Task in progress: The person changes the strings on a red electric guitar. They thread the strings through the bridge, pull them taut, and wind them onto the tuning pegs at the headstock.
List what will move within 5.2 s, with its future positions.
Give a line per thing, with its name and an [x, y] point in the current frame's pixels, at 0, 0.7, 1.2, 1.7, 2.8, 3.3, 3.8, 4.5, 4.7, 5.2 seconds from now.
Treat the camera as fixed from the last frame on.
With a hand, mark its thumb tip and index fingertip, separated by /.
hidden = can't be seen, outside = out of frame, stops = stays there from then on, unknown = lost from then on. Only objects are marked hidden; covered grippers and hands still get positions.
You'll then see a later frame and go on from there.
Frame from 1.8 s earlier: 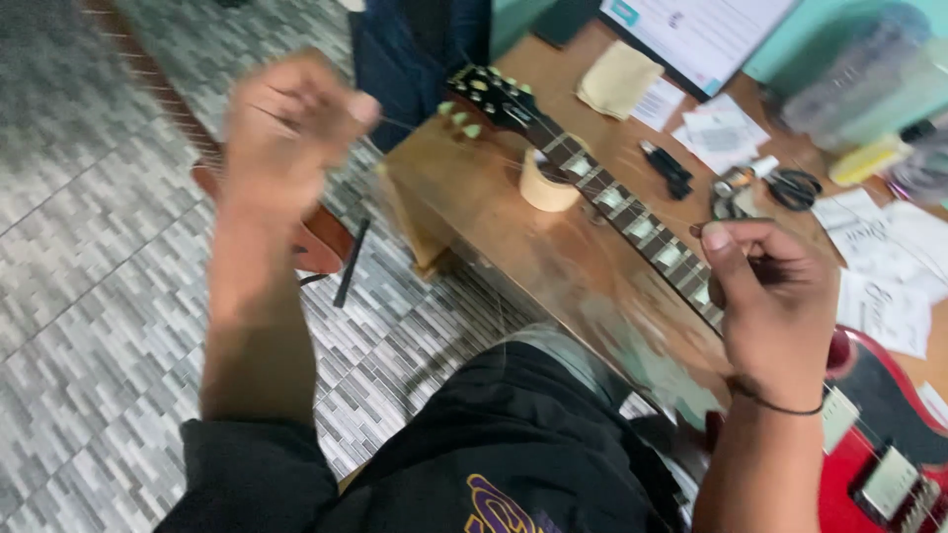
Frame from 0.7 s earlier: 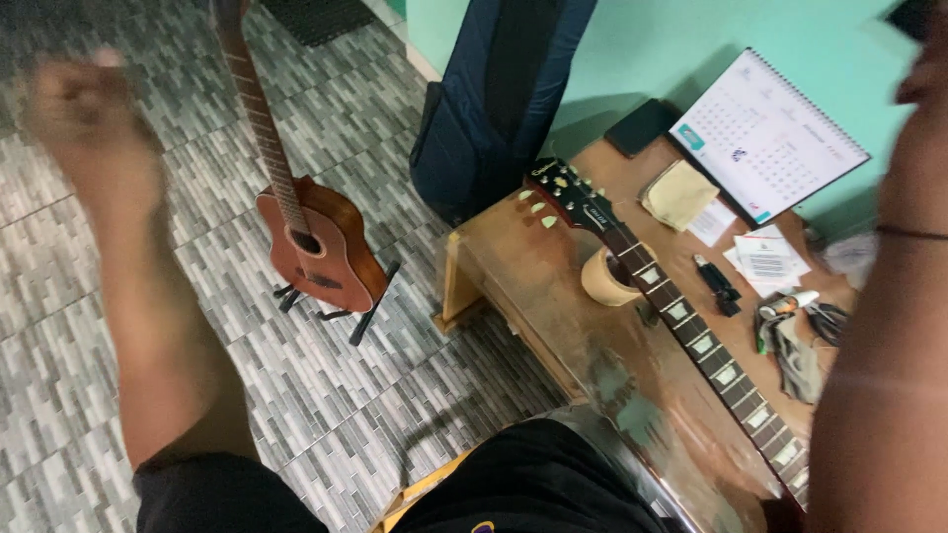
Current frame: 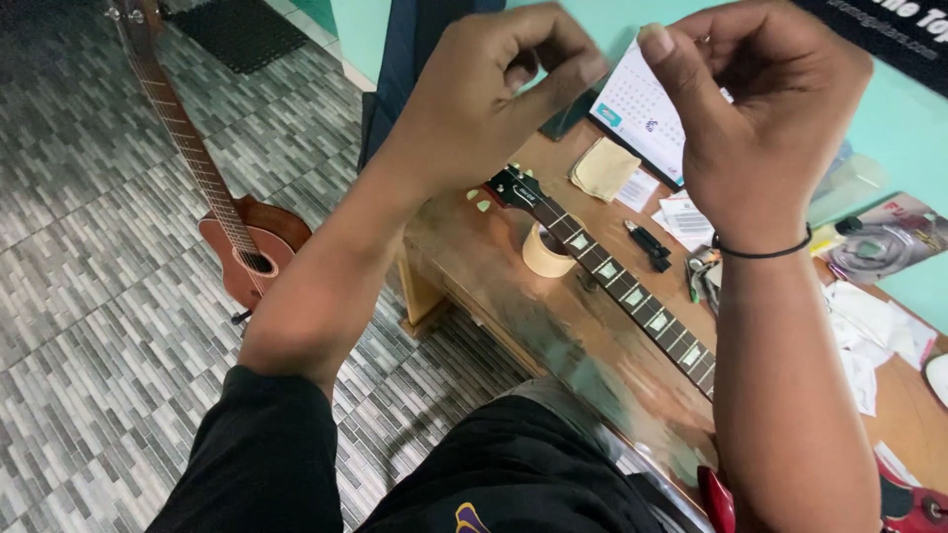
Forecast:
thin metal guitar string: [622, 53] [580, 178] [586, 127] [607, 129] [517, 134] [563, 203] [557, 164] [556, 188] [606, 225] [661, 225]
left hand: [598, 76]/[593, 91] [535, 175]/[527, 170] [510, 117]/[516, 119] [469, 92]/[474, 97] [317, 46]/[328, 65] [550, 217]/[542, 217] [422, 185]/[423, 147] [409, 142]/[429, 101] [555, 309]/[558, 195] [556, 294]/[600, 275]
right hand: [642, 22]/[668, 53] [624, 191]/[626, 188] [727, 162]/[722, 163] outside [696, 226]/[680, 234] [577, 187]/[552, 96] [720, 146]/[695, 182] [674, 195]/[659, 225] [671, 208]/[648, 228] [743, 210]/[709, 227]

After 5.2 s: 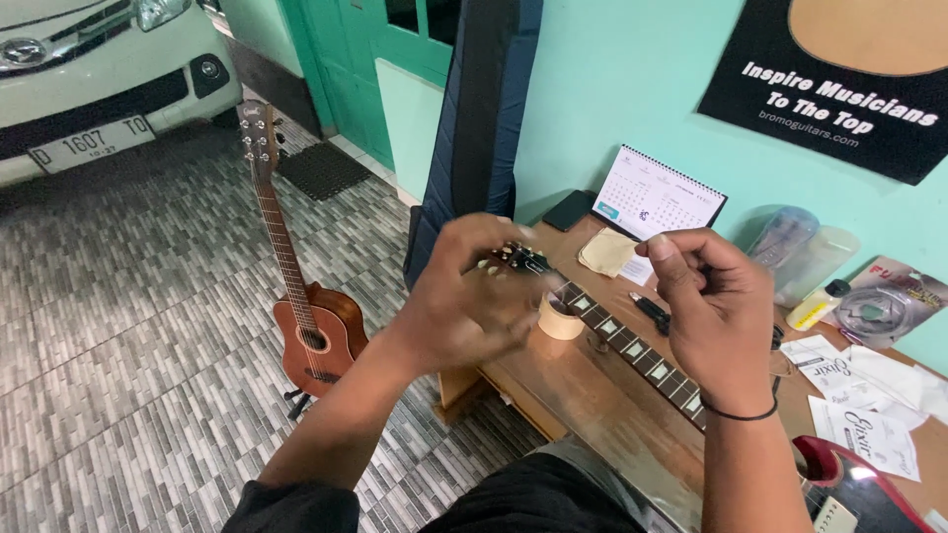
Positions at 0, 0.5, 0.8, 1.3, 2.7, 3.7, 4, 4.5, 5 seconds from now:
thin metal guitar string: [600, 253] [601, 281] [552, 307] [594, 299] [563, 355] outside outside outside outside
left hand: [537, 308]/[554, 279] [529, 323]/[527, 323] [518, 299]/[510, 330] [562, 342]/[527, 352] [558, 355]/[561, 350] outside outside outside outside
right hand: [655, 242]/[641, 258] [659, 252]/[647, 272] [597, 319]/[584, 325] [621, 308]/[623, 322] [574, 360]/[569, 363] outside outside outside outside

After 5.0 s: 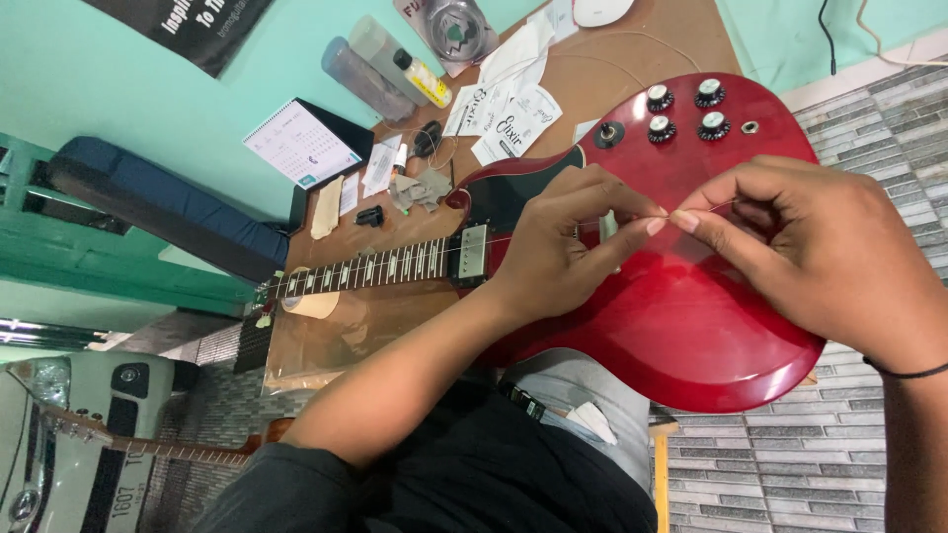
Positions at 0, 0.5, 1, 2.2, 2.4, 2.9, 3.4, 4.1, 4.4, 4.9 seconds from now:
thin metal guitar string: [670, 218] [673, 220] [634, 220] [611, 224] [609, 226] [619, 229] [625, 228] [634, 233] [636, 229] [636, 216]
left hand: [655, 227]/[656, 220] [654, 232]/[654, 220] [573, 250]/[576, 219] [597, 243]/[601, 228] [595, 244]/[599, 232] [593, 242]/[596, 237] [608, 239]/[598, 221] [629, 239]/[623, 232] [626, 232]/[620, 244] [590, 239]/[594, 230]
right hand: [687, 224]/[689, 221] [698, 217]/[701, 216] [649, 226]/[671, 219] [648, 198]/[654, 224] [639, 200]/[651, 231] [641, 206]/[661, 219] [643, 224]/[666, 234] [657, 233]/[660, 228] [657, 220]/[664, 227] [657, 208]/[683, 225]

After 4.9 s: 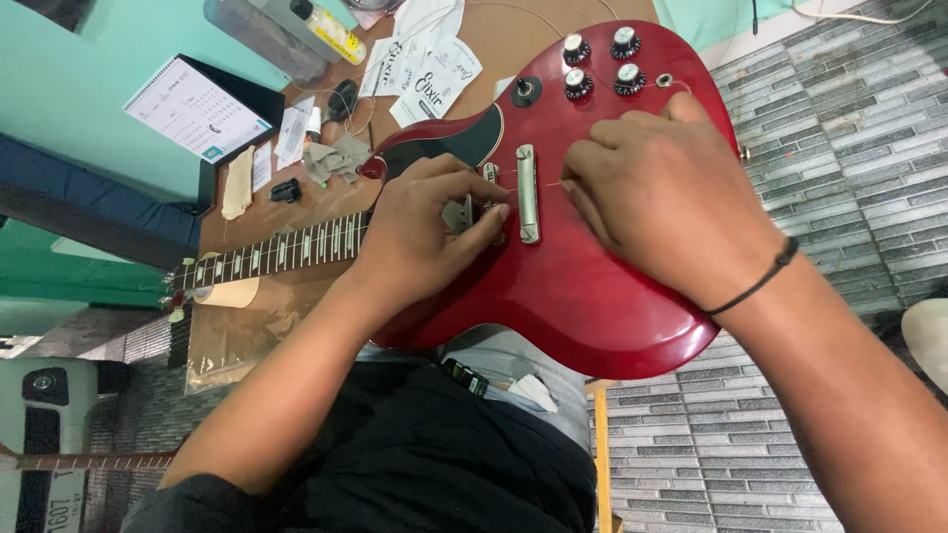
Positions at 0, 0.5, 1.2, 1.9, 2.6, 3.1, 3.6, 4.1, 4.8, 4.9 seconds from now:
thin metal guitar string: [550, 185] [539, 199] [516, 198] [519, 200] [542, 202] [537, 195] [535, 196] [521, 194] [520, 153] [519, 156]
left hand: [504, 213]/[509, 202] [506, 221]/[510, 201] [507, 216]/[512, 203] [507, 216]/[517, 201] [514, 214]/[517, 207] [511, 206]/[506, 211] [510, 209]/[495, 212] [421, 194]/[415, 206] [508, 205]/[507, 201] [507, 201]/[505, 202]
right hand: [571, 175]/[597, 192] [555, 173]/[580, 200] [544, 166]/[561, 197] [540, 151]/[558, 190] [551, 196]/[557, 208] [546, 185]/[561, 179] [543, 189]/[572, 198] [575, 188]/[577, 166] [512, 193]/[557, 213] [510, 178]/[548, 202]

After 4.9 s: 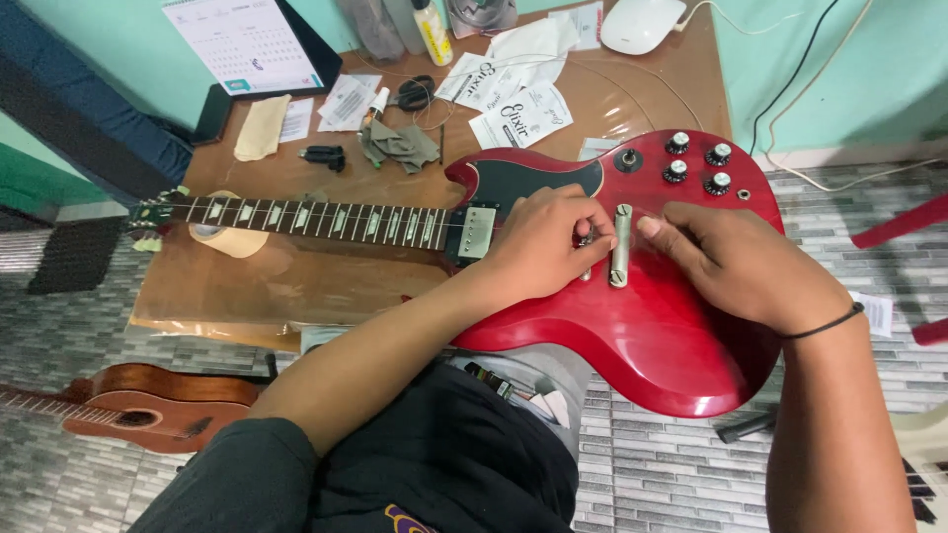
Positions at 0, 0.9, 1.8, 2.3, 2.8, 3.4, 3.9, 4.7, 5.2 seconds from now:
thin metal guitar string: [644, 210] [667, 262] [175, 206] [111, 191] [110, 199] [108, 199] [104, 198] [97, 209] [108, 207]
left hand: [614, 241]/[609, 241] [561, 219]/[557, 226] [44, 148]/[51, 156] [61, 190]/[68, 188] [76, 195]/[88, 198] [84, 195]/[90, 197] [98, 199]/[107, 202] [92, 223]/[99, 225] [135, 220]/[86, 209]
right hand: [646, 227]/[654, 253] [783, 275]/[813, 306] [283, 227]/[299, 234] [157, 186]/[177, 194] [126, 199]/[127, 197] [114, 194]/[114, 193] [103, 185]/[103, 191] [99, 197]/[99, 196] [110, 217]/[118, 219]

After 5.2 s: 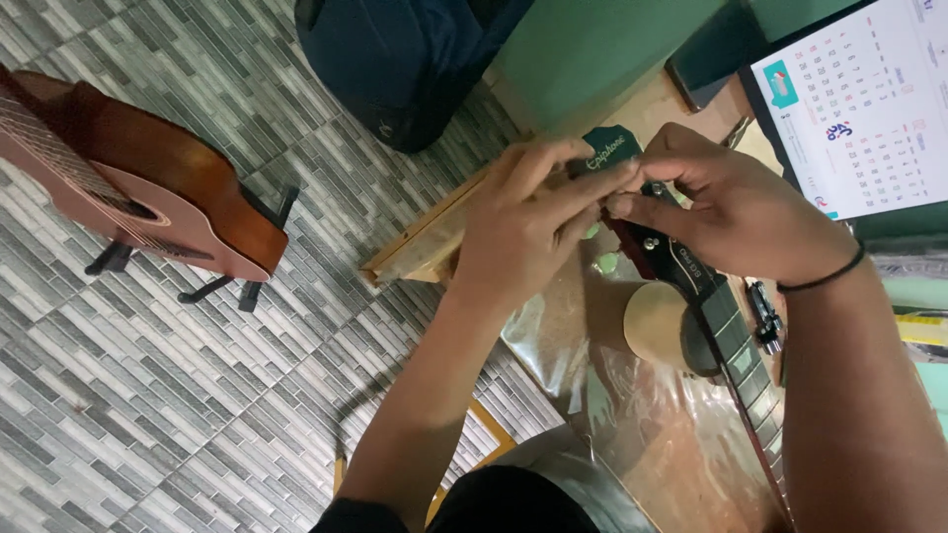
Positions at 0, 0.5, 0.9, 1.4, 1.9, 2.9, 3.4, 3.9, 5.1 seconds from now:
thin metal guitar string: [630, 184] [614, 180] [612, 181] [646, 181] [648, 190] [643, 197] [633, 202] [626, 201] [626, 195]
left hand: [598, 201]/[625, 171] [601, 194]/[609, 181] [601, 193]/[608, 183] [601, 189]/[610, 182] [604, 190]/[612, 181] [609, 191]/[617, 182] [614, 190]/[620, 188] [613, 202]/[616, 188] [621, 195]/[621, 185]
right hand: [621, 207]/[607, 202] [625, 183]/[622, 177] [621, 185]/[618, 180] [675, 184]/[692, 167] [673, 185]/[689, 176] [653, 193]/[657, 177] [628, 188]/[626, 175] [625, 190]/[623, 176] [637, 191]/[633, 183]

